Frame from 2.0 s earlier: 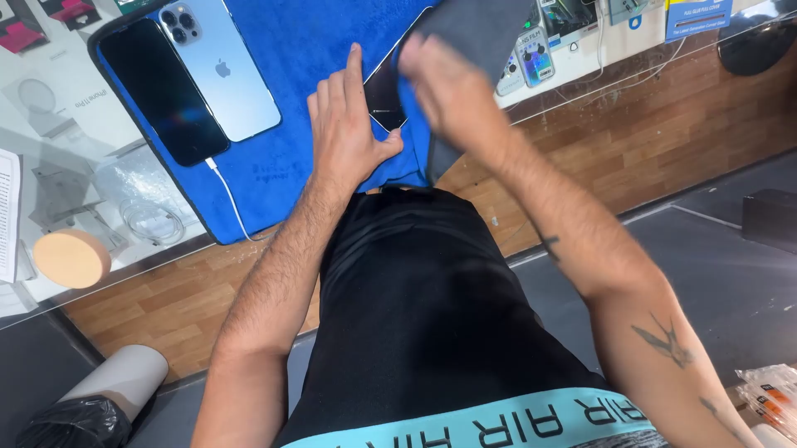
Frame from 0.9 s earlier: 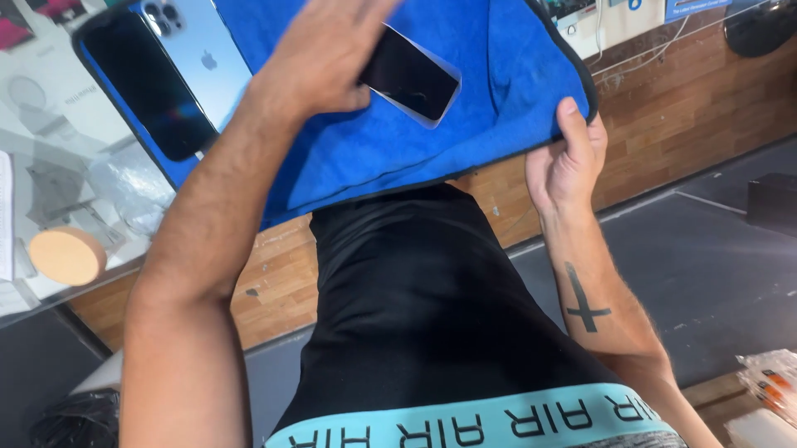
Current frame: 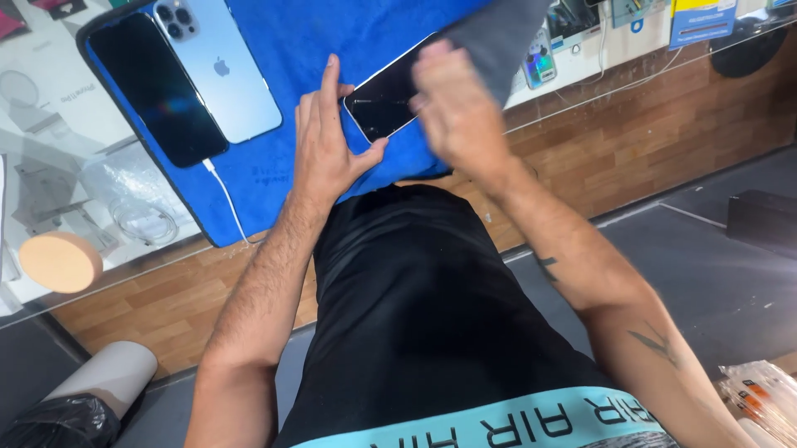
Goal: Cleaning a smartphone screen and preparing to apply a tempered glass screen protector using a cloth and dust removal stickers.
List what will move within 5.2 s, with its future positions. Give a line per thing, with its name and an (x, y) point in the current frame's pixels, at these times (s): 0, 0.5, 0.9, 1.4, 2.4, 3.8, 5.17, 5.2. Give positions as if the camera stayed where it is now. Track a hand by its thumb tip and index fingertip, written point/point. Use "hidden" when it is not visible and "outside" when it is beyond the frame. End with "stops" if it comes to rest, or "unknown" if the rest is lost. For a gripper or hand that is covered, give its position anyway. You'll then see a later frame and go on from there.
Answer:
white-edged smartphone: (394, 91) (402, 91) (404, 78) (407, 89) (404, 77) (334, 216) (268, 285) (246, 294)
blue and gray microfiber cloth: (305, 75) (316, 60) (374, 48) (340, 63) stops
yellow tempered glass package: (704, 19) (704, 19) (704, 19) outside (620, 14) (496, 52) (427, 75) (377, 72)
yellow tempered glass package: hidden hidden hidden hidden outside (714, 3) (418, 73) (364, 71)
left hand: (384, 138)/(331, 62) (386, 141)/(340, 64) (378, 127)/(347, 53) (382, 152)/(343, 81) (420, 104)/(309, 36) (276, 173)/(322, 140) (195, 260)/(231, 217) (187, 265)/(222, 223)
right hand: (420, 97)/(416, 64) (460, 72)/(462, 33) (574, 155)/(576, 145) (679, 30)/outside (553, 130)/(610, 67) (664, 50)/(710, 16) (433, 142)/(470, 84) (422, 156)/(455, 94)

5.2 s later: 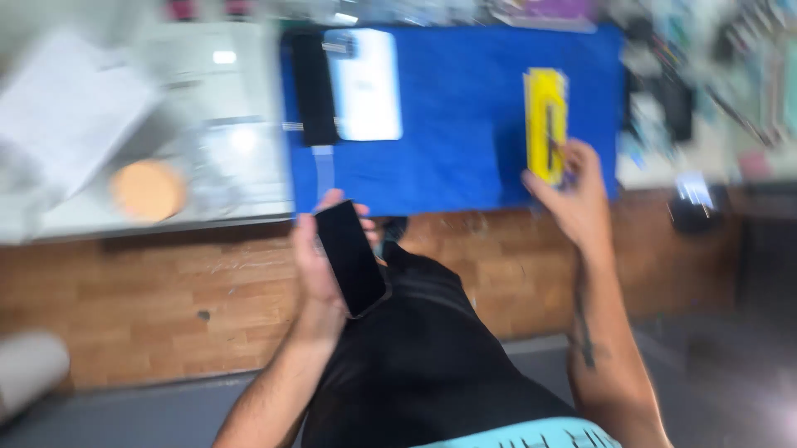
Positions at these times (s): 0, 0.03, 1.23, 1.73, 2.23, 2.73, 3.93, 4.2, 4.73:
white-edged smartphone: (351, 258) (330, 260) outside outside outside outside outside outside outside
yellow tempered glass package: (543, 131) (515, 117) hidden hidden hidden hidden hidden hidden hidden
yellow tempered glass package: (547, 124) (518, 111) outside outside outside outside outside stops
left hand: (309, 213)/(341, 194) (300, 216)/(332, 195) outside outside outside outside outside outside outside
right hand: (523, 182)/(561, 149) (516, 187)/(553, 151) outside outside outside outside outside outside outside

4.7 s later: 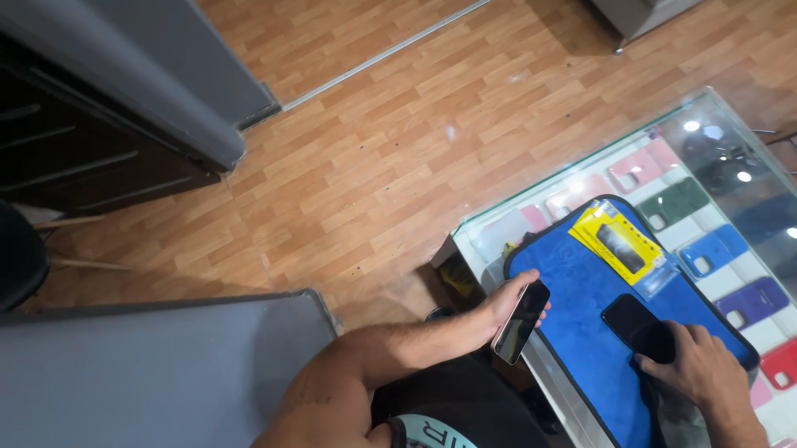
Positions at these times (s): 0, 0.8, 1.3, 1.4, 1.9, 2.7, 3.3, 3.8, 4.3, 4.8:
white-edged smartphone: (522, 321) (546, 330) (620, 379) (637, 393) (697, 401) (712, 399) (707, 388) (699, 385) hidden hidden
blue and gray microfiber cloth with loop: (623, 324) (634, 331) (643, 356) (656, 372) (669, 355) (701, 379) (680, 356) (653, 351) (637, 322) (646, 338)
black smartphone: (639, 329) (593, 277) stops
left hand: (540, 270)/(548, 300) (569, 278)/(583, 317) (642, 320)/(647, 340) (662, 334)/(667, 349) (748, 372)/(737, 374) (700, 422)/(708, 369) (659, 399)/(714, 371) (648, 391)/(699, 353) (653, 402)/(692, 351) (643, 398)/(676, 349)
right hand: (639, 362)/(670, 326) (637, 356)/(660, 349) outside outside outside outside outside outside (672, 400)/(675, 379) (667, 394)/(669, 371)

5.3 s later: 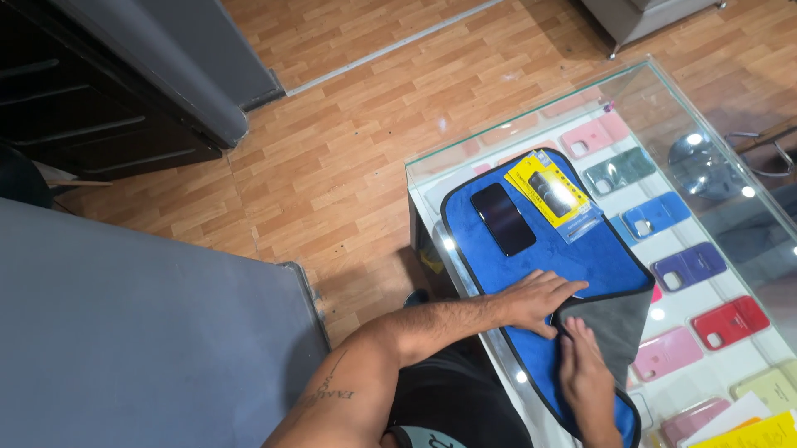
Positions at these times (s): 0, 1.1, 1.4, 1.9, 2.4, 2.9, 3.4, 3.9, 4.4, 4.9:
white-edged smartphone: hidden (591, 313) (593, 312) (597, 306) (590, 312) (598, 347) (601, 335) (597, 322) (592, 309) (589, 315)
blue and gray microfiber cloth with loop: (554, 271) (551, 264) (554, 263) (560, 255) (562, 288) (547, 291) (585, 290) (577, 261) (556, 258) (553, 261)
left hand: (555, 334)/(587, 283) (551, 323)/(587, 274) (550, 321)/(588, 273) (555, 320)/(592, 273) (548, 325)/(572, 278) (572, 338)/(596, 320) (566, 312)/(650, 306) (544, 329)/(576, 271) (550, 326)/(574, 271) (549, 328)/(573, 278)
right hand: (576, 352)/(575, 329) (609, 316)/(616, 303) (629, 335)/(636, 322) (610, 315)/(621, 301) (728, 373)/(717, 360) (744, 385)/(729, 373) (766, 400)/(747, 399) (546, 327)/(556, 308) (645, 330)/(655, 313) (640, 332)/(647, 315)

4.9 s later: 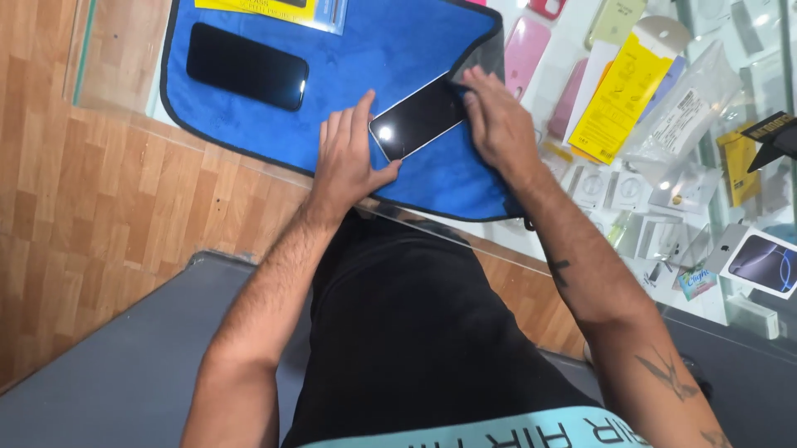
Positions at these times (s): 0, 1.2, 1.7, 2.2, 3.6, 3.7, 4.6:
white-edged smartphone: (418, 117) (408, 116) (411, 118) (408, 117) (399, 131) stops
blue and gray microfiber cloth with loop: (342, 90) hidden (344, 82) hidden (378, 90) stops
yellow tempered glass package: (274, 10) (274, 10) (274, 10) (274, 10) outside outside (168, 11)
left hand: (399, 159)/(372, 93) (390, 162)/(376, 107) (388, 163)/(375, 110) (381, 162)/(371, 94) (266, 27)/outside (269, 33)/outside (201, 68)/(246, 9)

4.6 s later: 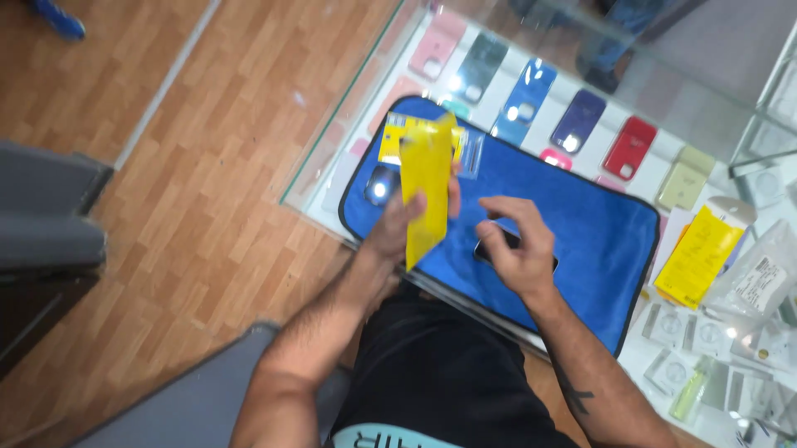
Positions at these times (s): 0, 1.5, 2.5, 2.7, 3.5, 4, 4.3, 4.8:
yellow tempered glass package: (427, 189) (399, 269) (409, 256) (404, 199) (478, 112) stops
screen protector in translucent sleeve: hidden hidden (505, 251) (532, 214) (587, 234) (524, 215) (503, 221) (496, 207)
left hand: (432, 219)/(452, 184) (403, 270)/(408, 231) (407, 255)/(401, 202) (409, 231)/(383, 158) (473, 159)/(483, 89) (497, 251)/(531, 181) (474, 233)/(496, 177) (490, 234)/(501, 175)
right hand: (484, 215)/(484, 197) (449, 262)/(451, 241) (521, 237)/(514, 227) (579, 221)/(574, 221) (619, 265)/(616, 260) (558, 231)/(553, 222) (541, 226)/(551, 217) (533, 221)/(537, 214)

